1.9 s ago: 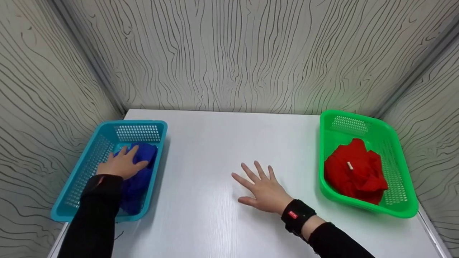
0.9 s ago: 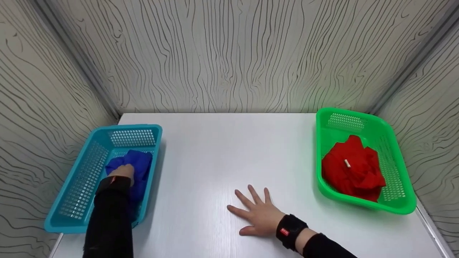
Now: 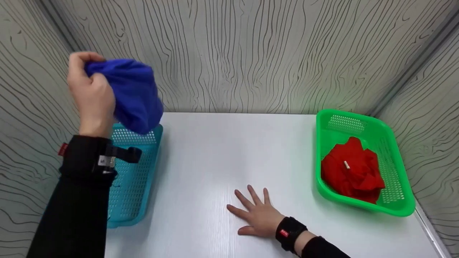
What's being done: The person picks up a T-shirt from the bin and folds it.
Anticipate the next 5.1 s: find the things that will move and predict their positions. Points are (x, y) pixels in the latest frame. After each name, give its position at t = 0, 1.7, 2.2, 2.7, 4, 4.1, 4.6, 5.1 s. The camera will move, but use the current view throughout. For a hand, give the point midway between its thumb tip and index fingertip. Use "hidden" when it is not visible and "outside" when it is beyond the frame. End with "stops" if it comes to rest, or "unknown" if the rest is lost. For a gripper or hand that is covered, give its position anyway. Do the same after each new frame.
blue T-shirt: (134, 95) (238, 193) (254, 193) (251, 194) (239, 183) (237, 183) (234, 187) (235, 188)
left hand: (107, 75) (254, 217) (228, 210) (222, 212) (224, 195) (218, 196) (204, 205) (197, 203)
right hand: (240, 225) (262, 195) (299, 169) (250, 223) (248, 224) (254, 219) (294, 196) (300, 197)

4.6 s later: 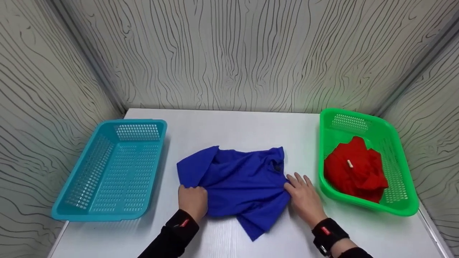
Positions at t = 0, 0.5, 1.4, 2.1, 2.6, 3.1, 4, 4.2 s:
blue T-shirt: (238, 183) (240, 185) (241, 191) (245, 195) (247, 207) (246, 208) (243, 197) (242, 185)
left hand: (207, 202) (200, 200) (183, 155) (206, 166) (201, 190) (200, 194) (185, 160) (181, 147)
right hand: (296, 194) (303, 196) (291, 176) (287, 168) (284, 216) (281, 198) (301, 165) (306, 143)

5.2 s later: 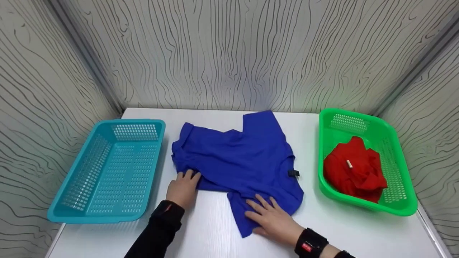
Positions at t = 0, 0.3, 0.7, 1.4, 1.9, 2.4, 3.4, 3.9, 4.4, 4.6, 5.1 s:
blue T-shirt: (241, 163) (239, 158) (241, 162) (234, 170) (239, 176) (243, 179) (244, 174) (249, 171) (245, 168) (243, 168) (243, 179)
left hand: (203, 187) (199, 182) (194, 172) (205, 207) (206, 218) (196, 210) (176, 204) (177, 173) (181, 165) (196, 179) (195, 206)
right hand: (254, 228) (274, 204) (315, 181) (280, 212) (300, 204) (304, 218) (346, 195) (328, 150) (308, 140) (294, 166) (294, 195)

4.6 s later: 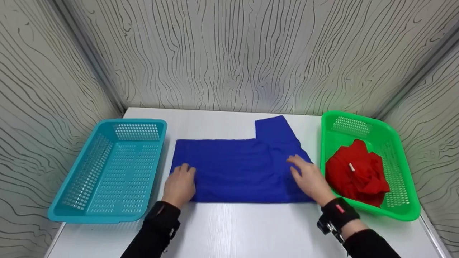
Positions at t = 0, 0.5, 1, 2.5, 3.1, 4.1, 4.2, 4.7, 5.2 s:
blue T-shirt: (244, 169) (244, 181) (245, 194) (248, 207) (242, 183) (243, 195) (243, 195) (241, 191) (238, 184)
left hand: (197, 180) (195, 207) (200, 197) (190, 183) (181, 159) (177, 193) (183, 195) (198, 210) (217, 227)
right hand: (296, 169) (295, 198) (285, 193) (297, 164) (302, 136) (309, 222) (307, 223) (296, 210) (270, 185)

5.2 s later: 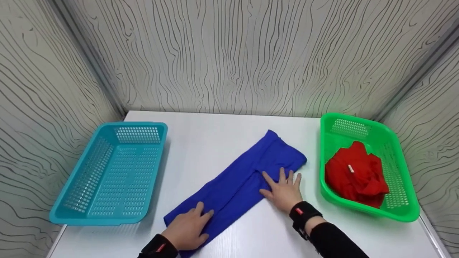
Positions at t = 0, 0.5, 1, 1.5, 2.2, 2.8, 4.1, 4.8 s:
blue T-shirt: (238, 186) (246, 184) (256, 174) (264, 163) (264, 166) (265, 167) (259, 186) (259, 187)
left hand: (218, 229) (247, 233) (255, 230) (254, 217) (258, 222) (256, 222) (244, 189) (242, 235)
right hand: (270, 187) (268, 178) (253, 192) (269, 177) (271, 222) (295, 226) (281, 194) (283, 242)

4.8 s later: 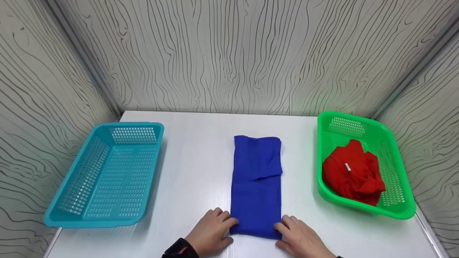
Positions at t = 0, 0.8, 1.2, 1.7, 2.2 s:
blue T-shirt: (257, 186) (254, 183) (254, 215) (252, 215) hidden
left hand: (240, 235) (239, 215) (236, 206) (231, 193) unknown
right hand: (281, 241) (286, 218) (282, 207) (273, 193) unknown

